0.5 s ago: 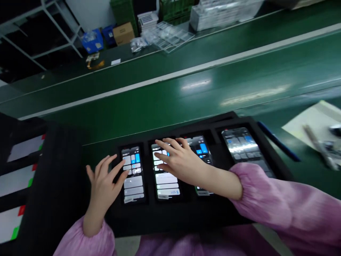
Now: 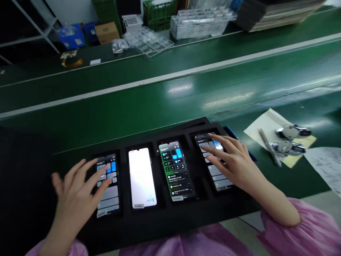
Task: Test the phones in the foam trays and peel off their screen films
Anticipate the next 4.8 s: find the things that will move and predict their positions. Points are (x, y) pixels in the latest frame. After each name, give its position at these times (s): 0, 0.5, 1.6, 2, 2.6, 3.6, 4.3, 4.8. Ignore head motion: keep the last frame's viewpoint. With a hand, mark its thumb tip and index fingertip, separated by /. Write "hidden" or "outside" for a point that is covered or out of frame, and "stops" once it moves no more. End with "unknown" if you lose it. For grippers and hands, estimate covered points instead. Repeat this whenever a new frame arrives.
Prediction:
black foam tray with four phones: (163, 174) (163, 174) (163, 174) (163, 174) (160, 164) (193, 90) stops
clear screen film with label: hidden hidden hidden hidden hidden (194, 154) (195, 176) (186, 169)
left hand: (106, 178)/(109, 170) (166, 169)/(164, 156) (97, 181)/(100, 170) (97, 181)/(100, 171) (84, 207)/(57, 196) (144, 149)/(144, 147) (206, 183)/(208, 178) (173, 165)/(182, 170)
right hand: (209, 154)/(202, 147) (208, 155)/(202, 149) (218, 153)/(207, 147) (208, 161)/(198, 152) unknown

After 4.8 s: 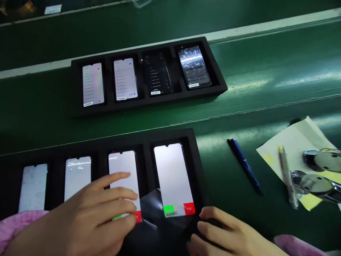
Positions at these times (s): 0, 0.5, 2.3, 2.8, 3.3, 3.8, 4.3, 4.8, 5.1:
clear screen film with label: (152, 210) (158, 198) (160, 165) (164, 171) (174, 206) stops
clear screen film with label: (124, 181) (124, 181) (124, 181) (124, 181) outside (114, 214) (133, 148) (128, 143) (127, 133)
left hand: (123, 217)/(137, 229) (134, 176)/(142, 180) unknown

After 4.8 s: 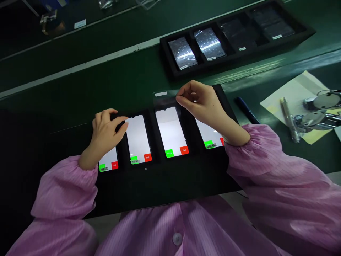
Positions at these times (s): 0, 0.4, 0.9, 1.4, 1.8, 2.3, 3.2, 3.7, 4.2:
clear screen film with label: (167, 107) (168, 98) (172, 102) (184, 138) stops
clear screen film with label: (139, 140) (139, 140) (139, 140) (136, 168) (134, 158) (139, 141) (146, 118) (142, 107) (144, 109)
left hand: (123, 123)/(124, 122) (125, 123)/(124, 122) (136, 153)/(140, 153) (111, 180)/(121, 181) (110, 150)/(115, 152) (105, 150)/(111, 145) (105, 129)/(108, 127) stops
right hand: (178, 99)/(180, 99) (180, 99)/(182, 99) (184, 109)/(187, 110) (163, 177)/(159, 178) (161, 173)/(163, 172) unknown

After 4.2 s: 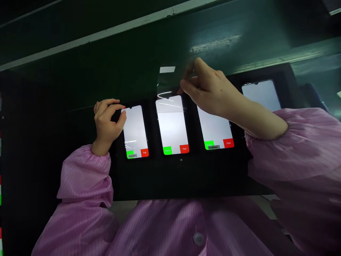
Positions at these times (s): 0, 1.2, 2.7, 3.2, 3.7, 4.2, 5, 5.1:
clear screen film with label: (170, 89) (171, 118) stops
clear screen film with label: (136, 132) (120, 148) (132, 127) (134, 134) (131, 115) (131, 93) (130, 118) (129, 114)
left hand: (123, 110)/(124, 109) (101, 153)/(105, 154) (121, 112)/(129, 105) (116, 122)/(127, 107) (121, 119)/(130, 109) (111, 107)/(127, 108) (114, 111)/(122, 106) (113, 110)/(122, 106)
right hand: (184, 83)/(185, 82) (156, 163)/(148, 161) (134, 150)/(138, 151) (148, 157)/(144, 155) (140, 109)/(139, 112) (140, 93)/(142, 94) (136, 127)/(127, 108) (136, 121)/(126, 106)

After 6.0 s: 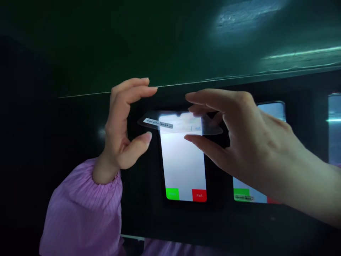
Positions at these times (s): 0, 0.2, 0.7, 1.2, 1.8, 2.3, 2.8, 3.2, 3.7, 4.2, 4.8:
black foam tray with four phones: (298, 153) (298, 153) (298, 153) (298, 153) (298, 153) (298, 153) (272, 143) (280, 142) stops
clear screen film with label: (180, 123) (181, 128) (176, 135) (176, 148) (168, 143) stops
left hand: (158, 132)/(159, 89) (179, 155)/(172, 79) (180, 161)/(168, 89) (179, 173)/(165, 97) (171, 232)/(176, 206) (175, 212)/(191, 214) (204, 188)/(214, 175) (325, 225)/(305, 181) (218, 158)/(204, 128) (156, 158)/(143, 136) (211, 187)/(215, 162)
right hand: (197, 134)/(180, 101) (200, 135)/(180, 101) (195, 156)/(181, 117) (195, 176)/(187, 143) outside/(238, 213) outside outside outside outside outside (338, 191)/(318, 158)

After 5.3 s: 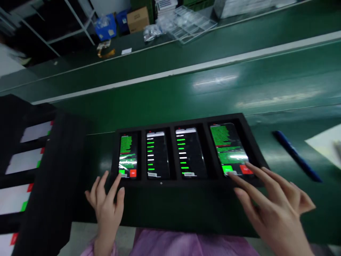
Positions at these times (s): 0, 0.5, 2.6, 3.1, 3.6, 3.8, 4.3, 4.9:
left hand: (122, 186)/(122, 173) (152, 166)/(151, 154) (128, 178)/(120, 166) (129, 175)/(122, 162) (150, 175)/(145, 161) (156, 167)/(149, 153) (155, 175)/(152, 163) (158, 177)/(155, 163)
right hand: (236, 186)/(233, 168) (194, 165)/(195, 152) unknown

